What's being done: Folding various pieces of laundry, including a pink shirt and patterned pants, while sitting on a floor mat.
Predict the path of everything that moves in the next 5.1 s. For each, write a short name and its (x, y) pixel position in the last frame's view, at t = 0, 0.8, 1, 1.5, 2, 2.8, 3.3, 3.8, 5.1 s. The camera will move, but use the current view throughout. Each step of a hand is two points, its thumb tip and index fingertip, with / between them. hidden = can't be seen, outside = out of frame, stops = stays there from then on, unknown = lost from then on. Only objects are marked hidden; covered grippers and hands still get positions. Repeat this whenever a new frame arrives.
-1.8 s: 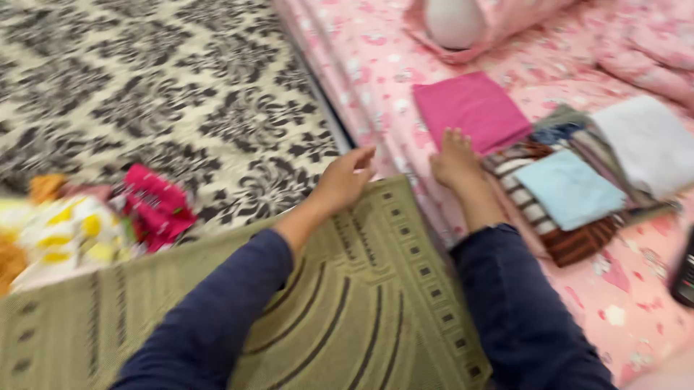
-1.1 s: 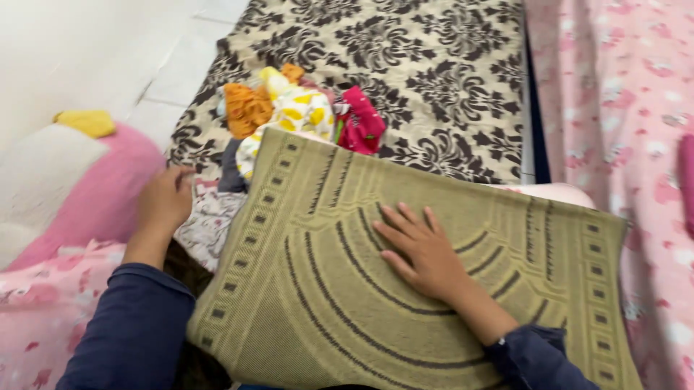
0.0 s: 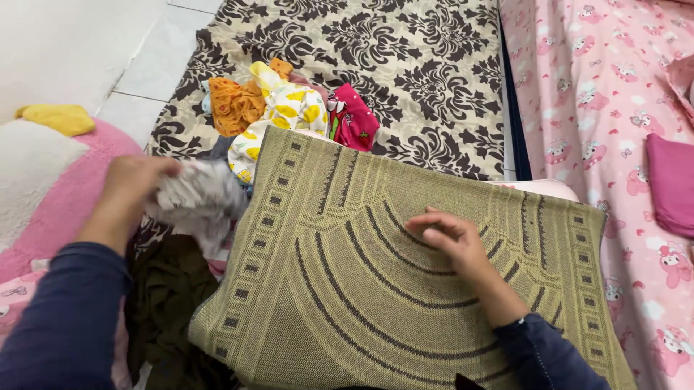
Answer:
white Hello Kitty patterned pants: (197, 197) (325, 176) (321, 177) (364, 160) (465, 242) (455, 267) (470, 271) stops
left hand: (174, 167)/(175, 170) (319, 170)/(313, 146) (262, 203)/(244, 162) (196, 83)/(202, 56) (369, 223)/(369, 184) (200, 237)/(198, 231) (414, 254)/(436, 244) (459, 283)/(471, 241) (442, 300)/(463, 264)
right hand: (423, 237)/(413, 223) (378, 151)/(363, 134) (435, 145)/(423, 133) (585, 141)/(596, 126) (628, 327)/(626, 305) (622, 338)/(634, 323) (564, 312)/(571, 295) (543, 301)/(571, 274) (537, 294)/(562, 262)

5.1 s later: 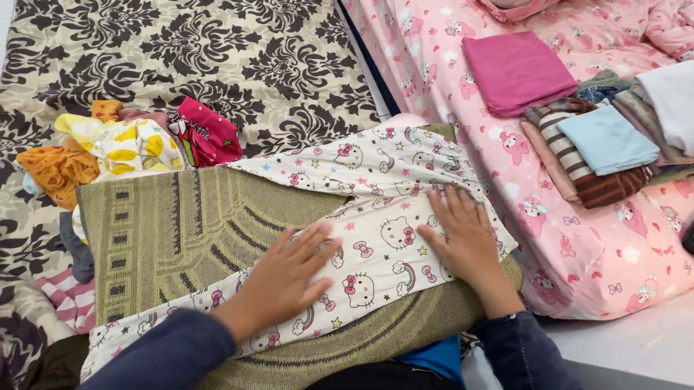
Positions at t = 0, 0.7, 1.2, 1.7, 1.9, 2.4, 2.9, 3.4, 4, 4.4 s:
white Hello Kitty patterned pants: (363, 233) (326, 242) (319, 242) (320, 245) (320, 241) (335, 237) (356, 233) (345, 226) (361, 222) (353, 218)
left hand: (330, 281)/(337, 239) (128, 352)/(103, 346) (49, 354)/(34, 323) (202, 337)/(169, 297) (162, 345)/(117, 303) (183, 169)/(182, 157) (374, 138)/(387, 126) (278, 134)/(273, 135) (383, 154)/(374, 140) (260, 138)/(243, 126)
right hand: (420, 230)/(431, 192) (367, 250)/(360, 224) (347, 245)/(337, 215) (277, 301)/(264, 258) (321, 276)/(322, 230) (416, 171)/(413, 160) (395, 135)/(401, 133) (418, 118)/(422, 118) (426, 128)/(428, 124) (426, 146)/(429, 133)

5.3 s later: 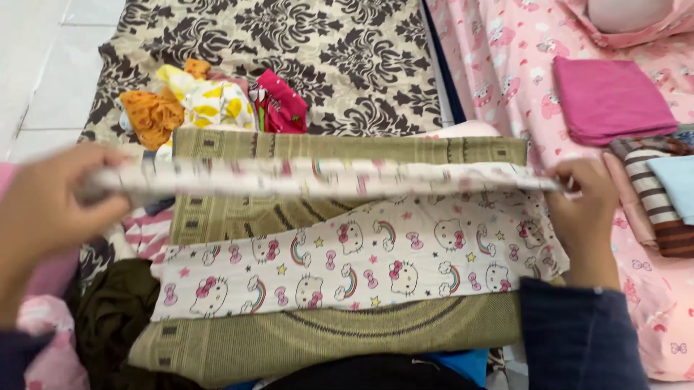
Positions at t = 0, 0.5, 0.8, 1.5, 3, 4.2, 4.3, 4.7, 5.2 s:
white Hello Kitty patterned pants: (369, 222) (353, 255) (355, 255) (361, 260) (399, 252) (391, 246) (387, 239) (355, 233) (350, 247)
left hand: (131, 202)/(129, 171) (134, 287)/(138, 272) (128, 314)/(137, 297) (286, 310)/(282, 299) (425, 264)/(436, 230) (427, 196)/(420, 183) (421, 177)/(416, 162) (402, 248)/(409, 210) (221, 261)/(196, 226)
right hand: (548, 185)/(548, 178) (508, 246)/(491, 232) (514, 279)/(503, 263) (488, 290)/(482, 279) (519, 236)/(523, 220) (555, 222)/(555, 206) (556, 200)/(563, 180) (454, 203)/(470, 174) (449, 211)/(473, 180)

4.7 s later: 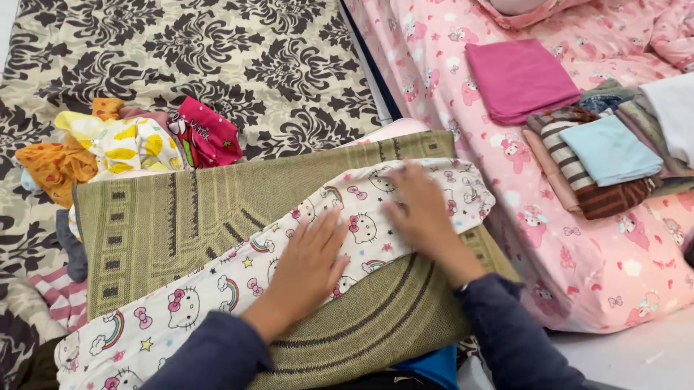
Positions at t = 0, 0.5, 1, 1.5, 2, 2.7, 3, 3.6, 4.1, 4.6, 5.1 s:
white Hello Kitty patterned pants: (298, 251) (295, 266) (281, 267) (259, 274) (311, 255) (372, 222) (372, 223) (401, 207) (396, 211) (367, 225) (306, 253)
left hand: (346, 257)/(344, 217) (151, 316)/(114, 283) (92, 343)/(105, 332) outside (168, 334)/(194, 235) (287, 236)/(289, 219) (297, 235)/(298, 212) (328, 206)/(319, 160) (336, 222)/(299, 190) (295, 260)/(290, 210) (262, 277)/(240, 235)
right hand: (393, 199)/(402, 167) (392, 207)/(408, 172) (299, 229)/(310, 197) (268, 277)/(284, 219) (242, 361)/(243, 266) (426, 217)/(431, 197) (434, 202)/(441, 189) (513, 175)/(532, 166) (476, 181)/(496, 171) (481, 179)/(500, 162) (351, 261)/(348, 234)

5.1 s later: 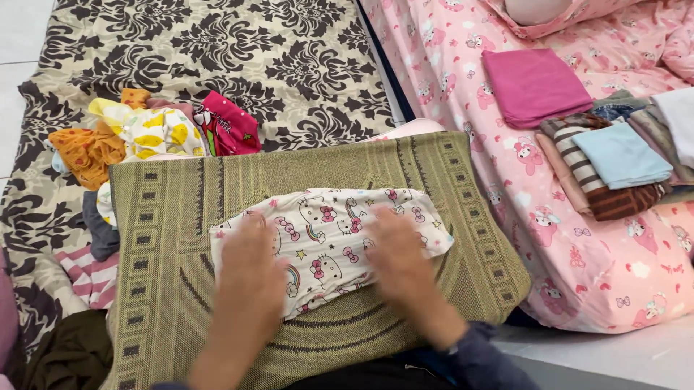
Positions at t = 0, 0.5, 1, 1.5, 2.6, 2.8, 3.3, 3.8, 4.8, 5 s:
white Hello Kitty patterned pants: (329, 244) (324, 245) (313, 255) (321, 253) (395, 225) (399, 220) (394, 218) (402, 221) (405, 231) (408, 238)
left hand: (285, 264)/(267, 223) (299, 267)/(257, 224) (250, 274)/(194, 230) (243, 282)/(227, 253) (375, 264)/(366, 221) (382, 264)/(360, 212) (384, 227)/(369, 185) (377, 225)/(352, 184) (374, 214)/(366, 199) (372, 213)/(372, 198)
right hand: (371, 253)/(369, 228) (359, 244)/(381, 201) (347, 272)/(369, 204) (310, 228)/(320, 194) (430, 220)/(432, 193) (451, 220)/(456, 190) (384, 205)/(395, 175) (406, 205)/(431, 175) (415, 251)/(450, 229) (431, 232)/(445, 220)

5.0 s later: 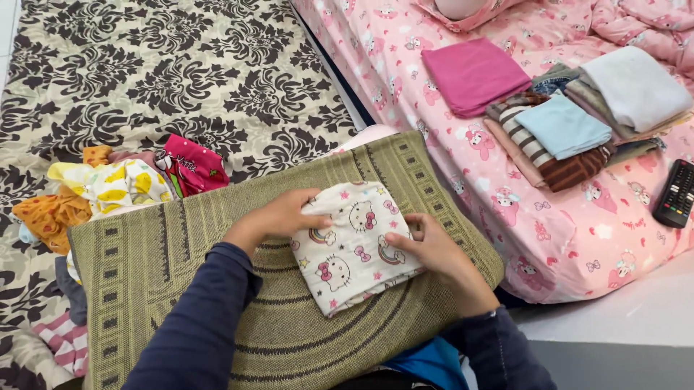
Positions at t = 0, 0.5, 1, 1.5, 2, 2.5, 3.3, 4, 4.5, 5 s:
white Hello Kitty patterned pants: (355, 245) (346, 246) (357, 232) (503, 122) (481, 46) (476, 75) (443, 79) stops
dark olive green garment: outside outside outside outside outside outside outside outside outside (29, 300)
left hand: (329, 225)/(330, 211) (324, 237)/(348, 214) (312, 207)/(314, 190) (331, 219)/(325, 188) (422, 188)/(418, 158) (419, 187)/(415, 157) (263, 285)/(252, 249) outside outside (187, 300)/(172, 297)
right hand: (389, 233)/(405, 218) (376, 248)/(373, 221) (396, 234)/(385, 227) (526, 115)/(521, 115) (511, 32)/(508, 31) (504, 73)/(507, 70) (361, 169)/(359, 144) (324, 218)/(314, 189) (316, 218)/(310, 200) (193, 349)/(163, 270)

